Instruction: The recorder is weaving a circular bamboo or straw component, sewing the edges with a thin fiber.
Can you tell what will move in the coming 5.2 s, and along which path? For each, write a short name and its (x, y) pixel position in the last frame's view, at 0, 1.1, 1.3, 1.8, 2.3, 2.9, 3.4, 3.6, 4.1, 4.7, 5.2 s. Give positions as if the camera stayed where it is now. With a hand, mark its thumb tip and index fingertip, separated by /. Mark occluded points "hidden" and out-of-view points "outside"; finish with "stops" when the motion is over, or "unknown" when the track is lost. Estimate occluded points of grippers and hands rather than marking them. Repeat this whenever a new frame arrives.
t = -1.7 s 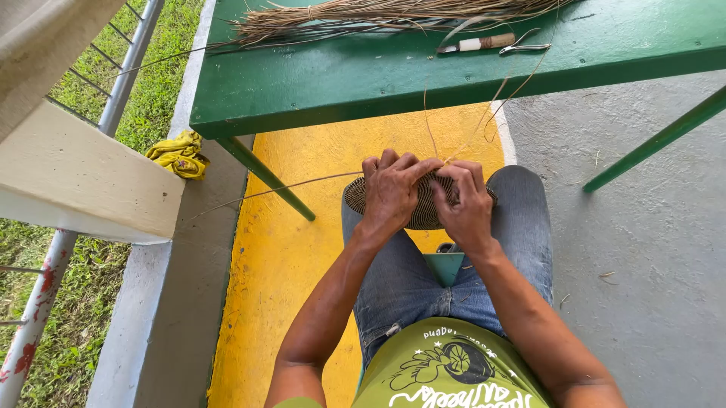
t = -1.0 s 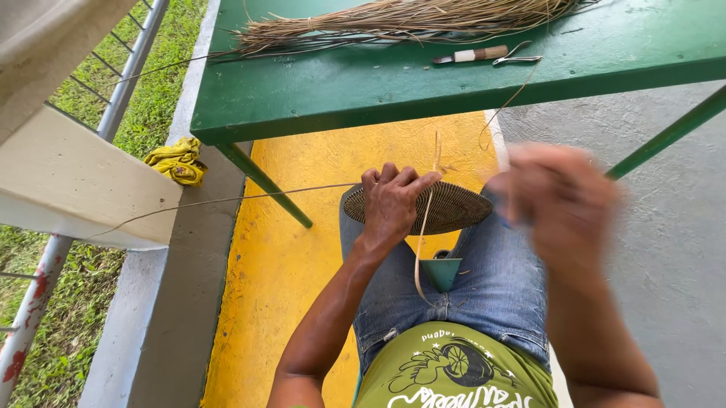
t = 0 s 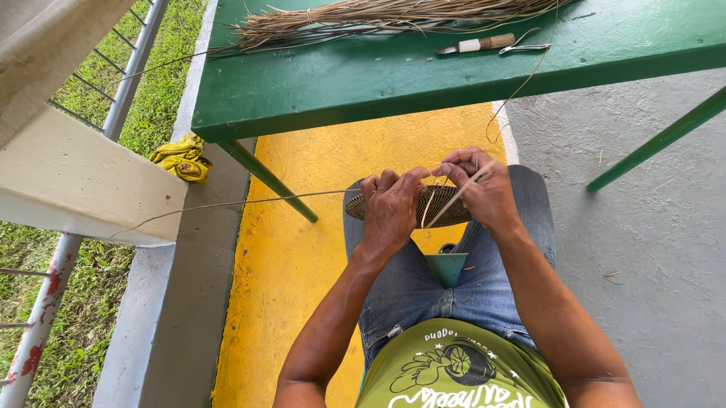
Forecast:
thin pale sewing fiber: (449, 204) (447, 184) (452, 153) (460, 136) (445, 126) (483, 84) (560, 108) (476, 92) (450, 115) (485, 237) (534, 217)
blue-handled awl: hidden hidden hidden hidden hidden hidden (507, 244) (501, 224) (498, 212) (495, 201) hidden
left hand: (425, 189)/(428, 173) (422, 188)/(423, 183) (423, 187)/(422, 184) (427, 185)/(425, 182) (416, 179)/(440, 169) (416, 175)/(439, 164) (418, 173)/(432, 154) (424, 177)/(425, 166) (424, 195)/(427, 187) (420, 193)/(427, 180) (419, 190)/(434, 178)
right hand: (444, 168)/(443, 163) (433, 178)/(430, 183) (465, 157)/(464, 146) (447, 173)/(448, 173) (448, 179)/(449, 168) (463, 199)/(463, 196) (548, 211)/(550, 203) (508, 165)/(500, 178) (446, 189)/(439, 185) (495, 145)/(489, 144) (452, 210)/(464, 193)

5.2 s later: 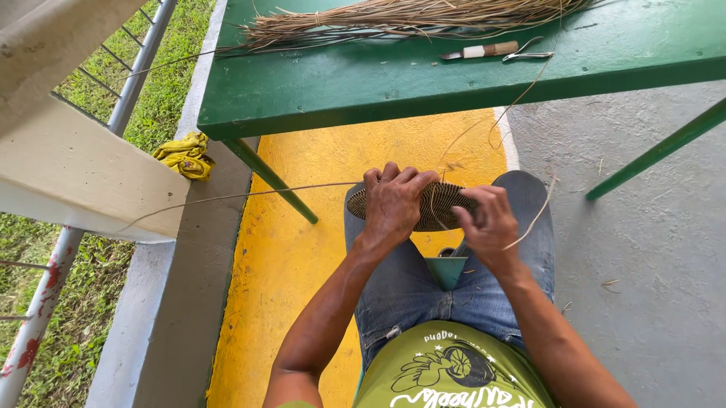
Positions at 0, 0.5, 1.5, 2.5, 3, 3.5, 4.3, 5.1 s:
thin pale sewing fiber: (535, 218) (465, 137) (469, 91) (433, 265) (460, 272) (464, 267) (491, 194) (485, 131)
blue-handled awl: hidden hidden hidden (487, 230) (484, 225) (482, 226) hidden (490, 207)
left hand: (421, 189)/(437, 177) (429, 183)/(431, 177) (434, 178)/(451, 164) (435, 191)/(456, 182) (431, 195)/(440, 179) (426, 194)/(433, 185) (428, 189)/(432, 181) (438, 182)/(454, 175)
right hand: (454, 210)/(466, 193) (446, 176)/(451, 172) (443, 181)/(447, 174) (478, 160)/(462, 150) (456, 174)/(452, 170) (453, 178)/(450, 175) (475, 168)/(481, 144) (454, 159)/(458, 159)

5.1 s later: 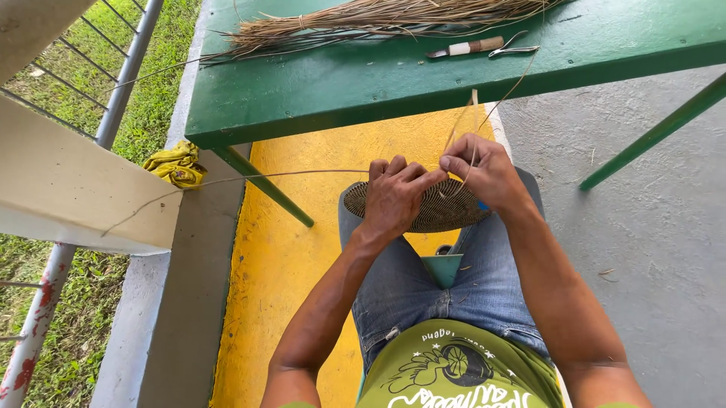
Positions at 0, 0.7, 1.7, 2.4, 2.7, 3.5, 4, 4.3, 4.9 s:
thin pale sewing fiber: (473, 130) (469, 111) (434, 146) (458, 77) (444, 64) (481, 151) (502, 202) (464, 257) (480, 198)
blue-handled awl: (482, 205) hidden hidden hidden hidden hidden (475, 216) (473, 219) (488, 202)
left hand: (429, 183)/(445, 174) (427, 178)/(446, 164) (422, 171)/(423, 167) (419, 176)/(439, 166) (420, 181)/(436, 165) (419, 174)/(436, 164) (426, 185)/(431, 170) (427, 187)/(426, 179) (424, 180)/(426, 173)
right hand: (444, 159)/(448, 159) (456, 187)/(455, 189) (430, 184)/(435, 172) (456, 159)/(459, 152) (435, 179)/(437, 175) unknown

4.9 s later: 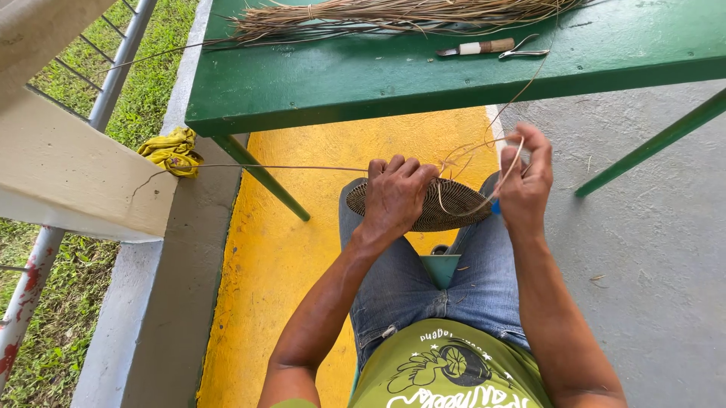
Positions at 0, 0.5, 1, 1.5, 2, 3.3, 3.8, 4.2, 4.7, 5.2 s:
thin pale sewing fiber: (488, 201) (461, 147) (468, 118) (473, 91) (570, 162) (558, 289) (571, 243) (560, 229) (466, 113) (482, 69)
blue-handled awl: (496, 205) (487, 212) (477, 219) (466, 226) (522, 203) hidden hidden hidden hidden hidden
left hand: (433, 179)/(434, 173) (437, 182)/(437, 177) (431, 179)/(446, 169) (436, 181)/(450, 170) (436, 178)/(448, 167) (411, 214)/(391, 217) (422, 181)/(416, 174) (420, 177)/(425, 166) (429, 177)/(430, 171) (427, 178)/(446, 170)
right hand: (496, 153)/(496, 139) (452, 166)/(458, 165) (453, 181)/(455, 171) (468, 190)/(460, 190) (559, 179)/(561, 188) (438, 196)/(444, 193) (448, 189)/(451, 176) (442, 187)/(454, 172) (454, 171)/(459, 166) (449, 151)/(450, 146)

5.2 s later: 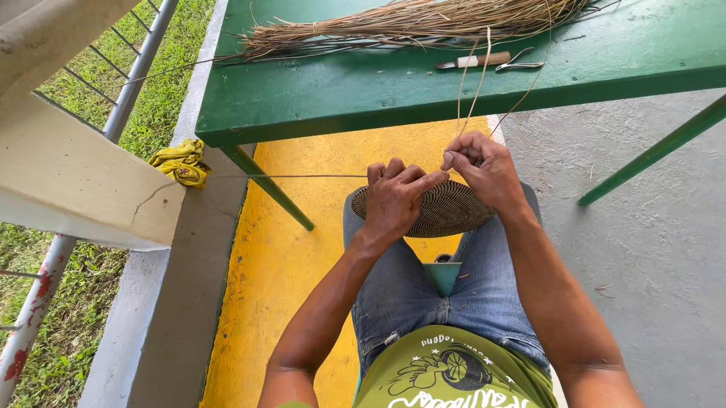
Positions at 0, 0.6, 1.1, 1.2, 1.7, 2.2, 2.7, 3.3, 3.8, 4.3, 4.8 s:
thin pale sewing fiber: (479, 79) (469, 80) (417, 252) (451, 216) (466, 225) (450, 210) (459, 220) (460, 123) (463, 116) (548, 134) (477, 123)
blue-handled awl: hidden hidden (495, 222) (492, 222) (481, 224) hidden hidden hidden hidden (520, 226) hidden
left hand: (427, 184)/(446, 176) (431, 178)/(447, 167) (436, 189)/(450, 179) (441, 194)/(451, 181) (438, 190)/(437, 179) (434, 188)/(435, 181) stops
right hand: (448, 157)/(449, 152) (442, 193)/(444, 188) (505, 168)/(495, 159) (458, 160)/(450, 149) (453, 170)/(454, 165) (456, 177)/(451, 173) (452, 185)/(458, 179) (453, 171)/(454, 164) (468, 203)/(468, 201) (536, 203)/(536, 202) (460, 199)/(462, 186)

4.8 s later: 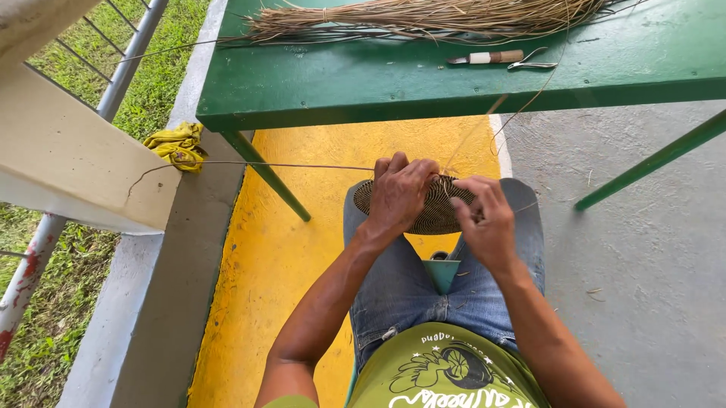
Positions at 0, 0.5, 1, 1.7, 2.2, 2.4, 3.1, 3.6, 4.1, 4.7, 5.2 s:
thin pale sewing fiber: (482, 119) (485, 65) (457, 51) (458, 190) (464, 261) (458, 228) (480, 252) (494, 224) (512, 187) (502, 108) (545, 91)
blue-handled awl: hidden hidden hidden hidden hidden hidden hidden (499, 210) hidden hidden (509, 222)
left hand: (436, 178)/(437, 172) (433, 181)/(446, 172) (437, 173)/(453, 162) (436, 172)/(454, 163) (439, 187)/(456, 175) (436, 188)/(455, 174) (432, 185)/(440, 175) (435, 183)/(441, 172) (441, 182)/(447, 174) (439, 182)/(451, 169) (439, 175)/(442, 165)
right hand: (461, 195)/(463, 182) (459, 160)/(460, 160) (452, 180)/(457, 171) (499, 226)/(497, 222) (485, 159)/(478, 146) (451, 157)/(446, 152) (455, 173)/(452, 167) (499, 158)/(494, 146) (455, 163)/(461, 164) (458, 190)/(455, 185) (509, 187)/(510, 175)

